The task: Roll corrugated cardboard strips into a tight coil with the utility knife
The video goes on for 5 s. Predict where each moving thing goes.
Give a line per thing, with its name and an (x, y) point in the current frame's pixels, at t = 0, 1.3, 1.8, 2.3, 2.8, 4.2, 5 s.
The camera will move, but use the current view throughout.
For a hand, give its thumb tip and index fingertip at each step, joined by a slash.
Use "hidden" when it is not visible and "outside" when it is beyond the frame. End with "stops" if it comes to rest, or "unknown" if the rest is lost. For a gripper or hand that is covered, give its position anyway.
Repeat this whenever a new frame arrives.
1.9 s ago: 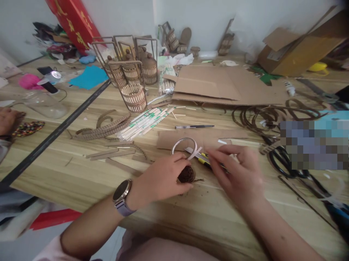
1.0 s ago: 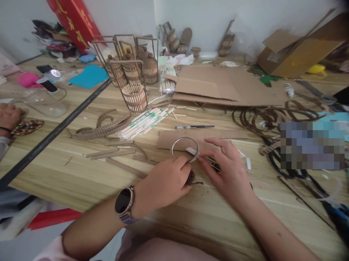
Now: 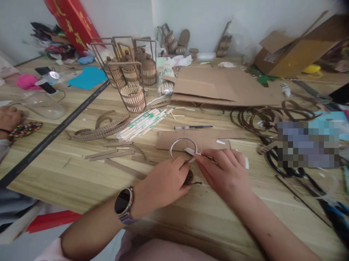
rolled corrugated cardboard coil: (188, 177) (184, 168) (195, 182) (195, 184) (194, 180) (192, 170) (196, 172)
small piece of white tape: (195, 154) (226, 144) (206, 163) (206, 172) (217, 138) (223, 151) (216, 170)
left hand: (189, 185)/(186, 173) (190, 178)/(188, 163) (211, 208)/(206, 177) (212, 212)/(209, 180) (207, 206)/(208, 174) (199, 184)/(203, 162) (208, 188)/(208, 163)
right hand: (201, 157)/(196, 158) (228, 141)/(229, 147) (204, 160)/(207, 164) (206, 166)/(208, 171) (210, 167)/(217, 140) (205, 174)/(222, 148) (224, 168)/(218, 171)

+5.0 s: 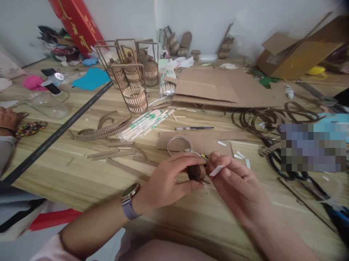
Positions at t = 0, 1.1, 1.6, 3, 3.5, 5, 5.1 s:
small piece of white tape: (216, 171) (206, 173) (203, 168) (203, 171) (204, 177) (198, 168) (198, 167)
left hand: (208, 189)/(208, 164) (211, 192)/(212, 165) (206, 190)/(205, 164) (203, 186)/(205, 180) (206, 191)/(208, 175) (198, 175)/(199, 162) (197, 175)/(198, 162)
right hand: (224, 169)/(218, 172) (208, 170)/(208, 173) (202, 170)/(202, 168) (207, 169)/(205, 173) (213, 159)/(215, 165) (204, 171)/(200, 173) (204, 171)/(199, 173)

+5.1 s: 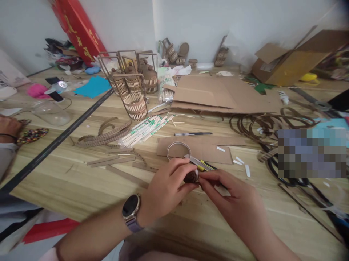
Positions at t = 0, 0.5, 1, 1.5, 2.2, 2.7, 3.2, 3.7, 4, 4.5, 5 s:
small piece of white tape: (197, 174) (197, 176) hidden hidden hidden (196, 175) (196, 179) (196, 183) (196, 186) (253, 153) hidden
left hand: (196, 182)/(197, 169) (194, 183)/(196, 170) (193, 184)/(196, 171) (192, 183)/(195, 170) (191, 183)/(195, 170) (192, 182)/(196, 170) (189, 181)/(193, 167) (189, 184)/(194, 169) (189, 186)/(193, 169) (191, 187)/(197, 170) (199, 187)/(196, 164)
right hand: (203, 178)/(197, 179) (203, 176)/(198, 181) (204, 176)/(197, 180) (201, 177)/(194, 180) (200, 177)/(194, 179) (201, 176)/(195, 178) (200, 176)/(194, 180) (201, 179)/(199, 187) (203, 179)/(201, 186) (252, 155)/(255, 157) (264, 148)/(258, 151)

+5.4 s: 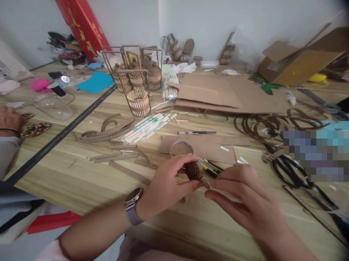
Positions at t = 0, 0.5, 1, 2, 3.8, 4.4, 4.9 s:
rolled corrugated cardboard coil: (193, 171) (198, 176) (199, 179) (118, 130) (192, 183) (195, 174) (195, 174)
long corrugated cardboard strip: (109, 134) (109, 134) (109, 134) (108, 126) hidden (270, 179) (268, 197)
left hand: (201, 182)/(200, 160) (203, 185)/(207, 167) (202, 186)/(209, 171) (126, 136)/(124, 127) (207, 209)/(200, 194) (205, 191)/(202, 166) (205, 190)/(201, 162)
right hand: (212, 188)/(211, 188) (213, 181)/(209, 184) (209, 178)/(215, 184) (207, 175)/(205, 175) unknown

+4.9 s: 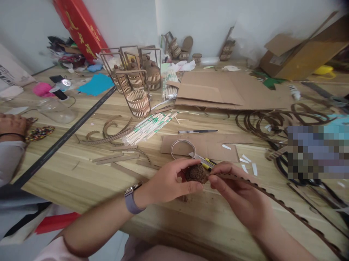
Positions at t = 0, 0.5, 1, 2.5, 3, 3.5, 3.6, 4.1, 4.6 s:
rolled corrugated cardboard coil: (197, 174) (196, 175) (194, 175) (196, 176) (195, 192) (197, 176) (195, 179) (192, 187) (193, 197)
long corrugated cardboard strip: (270, 197) (256, 199) (262, 197) (232, 160) (224, 164) (236, 163) (234, 168) (231, 159) (230, 166)
left hand: (207, 189)/(203, 162) (210, 192)/(203, 167) (203, 185)/(206, 166) (207, 194)/(200, 164) (201, 215)/(202, 184) (208, 208)/(203, 159) (211, 209)/(202, 164) (204, 205)/(198, 178) (202, 216)/(203, 188)
right hand: (207, 174)/(211, 179) (205, 175)/(213, 182) (204, 175)/(212, 187) (201, 176)/(203, 189) (200, 194)/(206, 207) (202, 180)/(205, 193) (198, 181)/(204, 197) (196, 191)/(208, 205) (197, 199)/(207, 212)

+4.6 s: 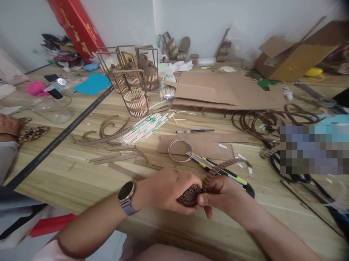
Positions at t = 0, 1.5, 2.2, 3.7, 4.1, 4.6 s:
rolled corrugated cardboard coil: (190, 196) (190, 182) (190, 182) (191, 182) (196, 175) (173, 153)
long corrugated cardboard strip: (225, 164) (228, 163) (228, 163) (228, 166) (233, 163) (222, 159)
left hand: (198, 214)/(200, 186) (189, 193)/(200, 175) (188, 190)/(200, 175) (195, 183)/(183, 186) (200, 186)/(200, 159) (183, 162)/(181, 149)
right hand: (194, 197)/(203, 209) (193, 183)/(202, 198) (193, 182)/(203, 197) (196, 181)/(204, 194) (198, 171)/(199, 178) (197, 170)/(192, 162)

